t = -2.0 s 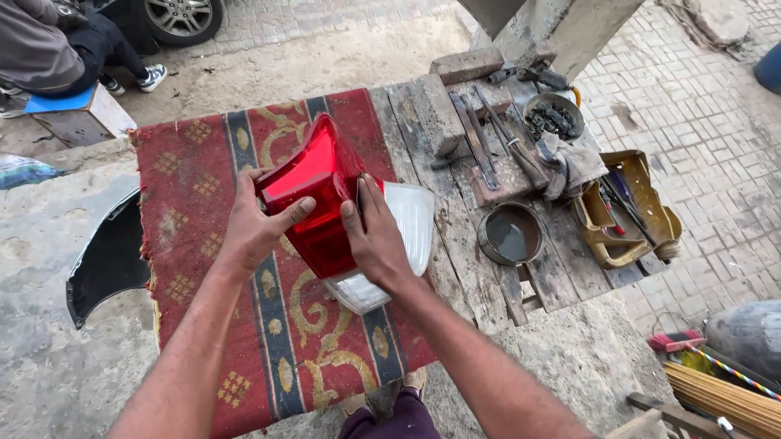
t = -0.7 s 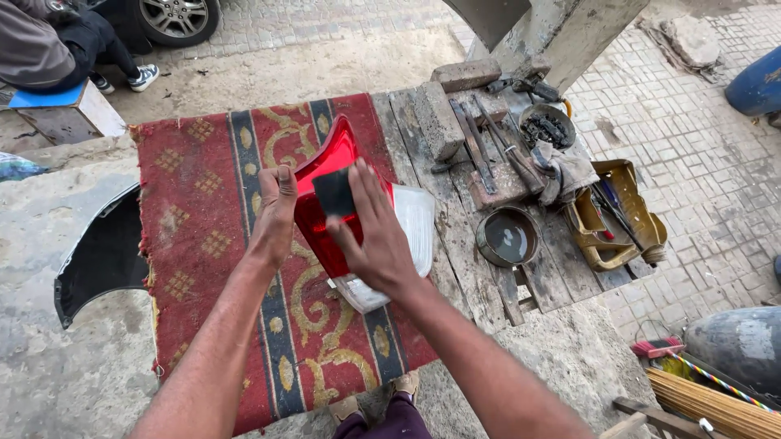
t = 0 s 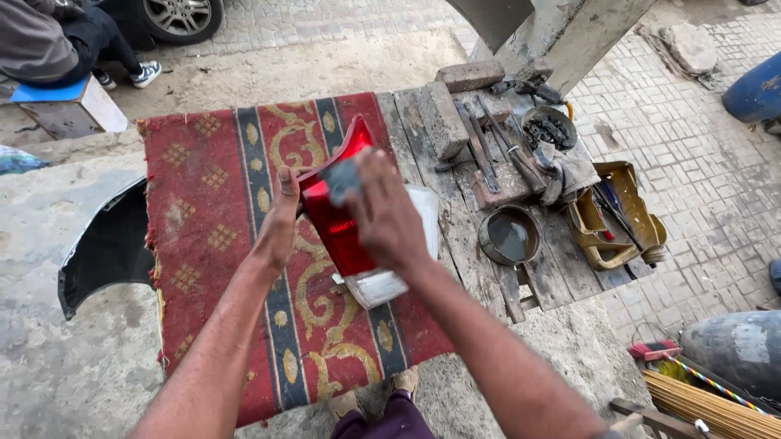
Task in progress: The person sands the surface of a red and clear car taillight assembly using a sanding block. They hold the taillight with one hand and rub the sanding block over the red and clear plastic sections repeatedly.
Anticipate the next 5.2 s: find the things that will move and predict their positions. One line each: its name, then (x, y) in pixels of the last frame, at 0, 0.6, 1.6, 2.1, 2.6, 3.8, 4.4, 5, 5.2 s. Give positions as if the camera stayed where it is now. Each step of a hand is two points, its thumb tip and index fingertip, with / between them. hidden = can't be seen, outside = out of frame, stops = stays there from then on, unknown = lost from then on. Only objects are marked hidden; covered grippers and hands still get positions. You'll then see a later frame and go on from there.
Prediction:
red and clear car taillight: (360, 219) (370, 215) (376, 248) (372, 258) (368, 257) (365, 259) (366, 257) stops
black sanding block: (344, 180) (385, 196) (433, 229) (418, 246) (426, 229) (370, 243) hidden hidden hidden
left hand: (280, 171)/(313, 168) (299, 194)/(337, 178) (338, 225)/(339, 222) (337, 248)/(334, 257) (344, 276)/(346, 296) (316, 271)/(344, 274) (317, 266)/(343, 273) (320, 257)/(339, 273) (320, 260)/(337, 279)
right hand: (341, 196)/(354, 157) (383, 217)/(392, 182) (438, 233)/(427, 223) (429, 246)/(423, 241) (435, 214)/(427, 201) (354, 260)/(357, 242) (385, 236)/(380, 231) (396, 230)/(393, 226) (425, 228)/(414, 229)

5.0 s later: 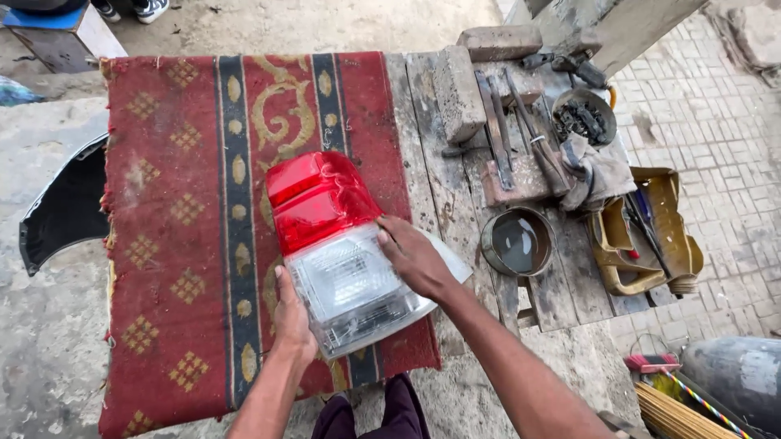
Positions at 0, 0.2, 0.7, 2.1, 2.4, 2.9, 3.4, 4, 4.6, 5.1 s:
red and clear car taillight: (345, 252) (346, 253) (345, 255) (347, 251) (349, 247) (360, 234) (356, 227) (349, 219) (346, 216) (354, 201)
black sanding block: hidden hidden (403, 260) (441, 271) (421, 290) (384, 276) (408, 238) (396, 230) (372, 206) (354, 215)
left hand: (278, 254)/(308, 268) (280, 257)/(306, 273) (277, 258)/(312, 274) (278, 269)/(302, 259) (286, 275)/(297, 265) (314, 234)/(332, 253) (317, 221)/(339, 241) (311, 222)/(335, 246) (313, 213)/(343, 241) (306, 210)/(355, 250)
right hand: (375, 230)/(377, 220) (412, 229)/(403, 226) (398, 267)/(396, 237) (444, 276)/(444, 255) (413, 316)/(423, 270) (340, 353)/(360, 280) (376, 280)/(399, 225) (367, 265)/(385, 211) (344, 237)/(356, 193) (309, 270)/(324, 214)

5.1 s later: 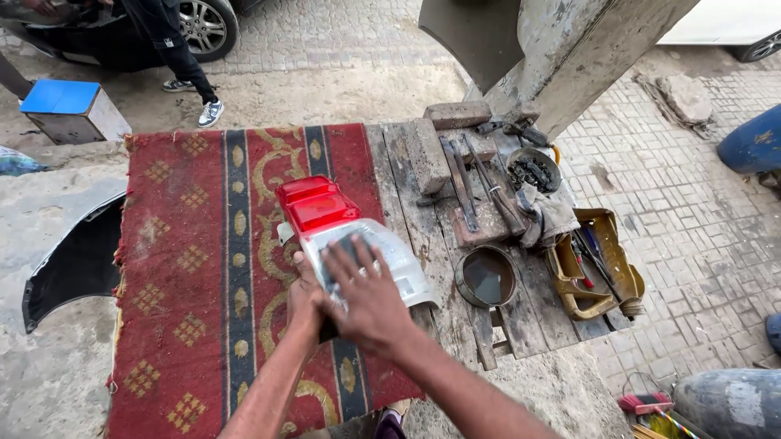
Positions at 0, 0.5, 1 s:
black sanding block: (345, 254) (343, 256) (338, 293)
left hand: (306, 251)/(346, 287) (299, 263)/(332, 283) (294, 266)/(332, 287)
right hand: (308, 299)/(320, 254) (321, 293)/(323, 248) (310, 356)/(318, 291)

